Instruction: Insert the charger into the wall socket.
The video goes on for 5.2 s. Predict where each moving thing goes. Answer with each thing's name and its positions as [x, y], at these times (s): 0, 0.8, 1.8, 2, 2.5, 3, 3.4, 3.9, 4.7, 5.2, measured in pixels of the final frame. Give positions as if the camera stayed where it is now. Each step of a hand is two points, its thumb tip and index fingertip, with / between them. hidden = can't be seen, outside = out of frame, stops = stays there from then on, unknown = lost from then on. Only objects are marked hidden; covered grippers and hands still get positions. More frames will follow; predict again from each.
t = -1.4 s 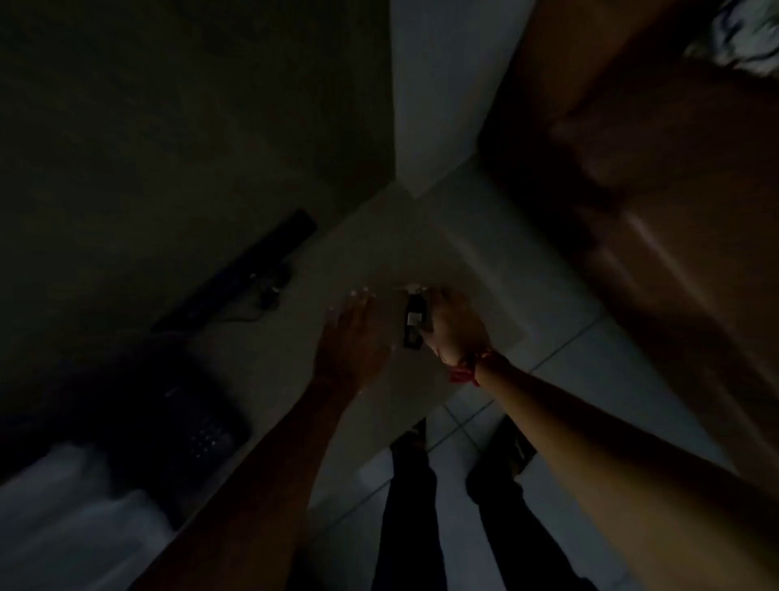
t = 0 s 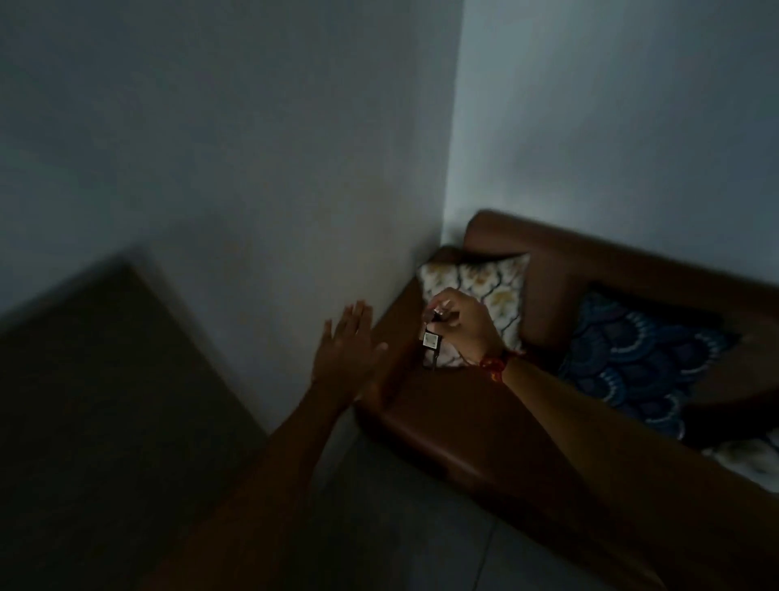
black key fob with keys: [431, 340] outside outside outside outside outside outside outside outside outside
left hand: [383, 339]/[366, 299] outside outside outside outside outside outside outside outside outside
right hand: [435, 330]/[434, 314] outside outside outside outside outside outside outside outside outside

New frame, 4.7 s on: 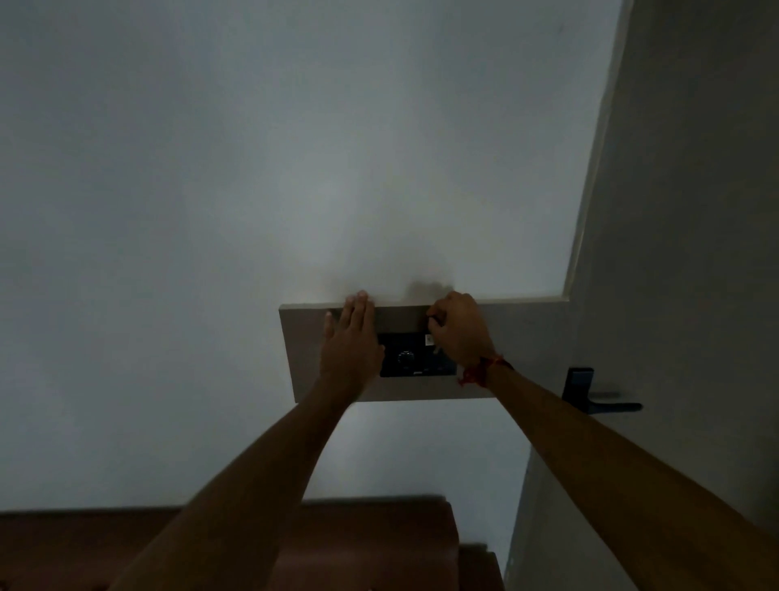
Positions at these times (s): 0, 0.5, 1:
right hand: [437, 320]/[431, 319] [449, 324]/[445, 329] [444, 339]/[435, 331]

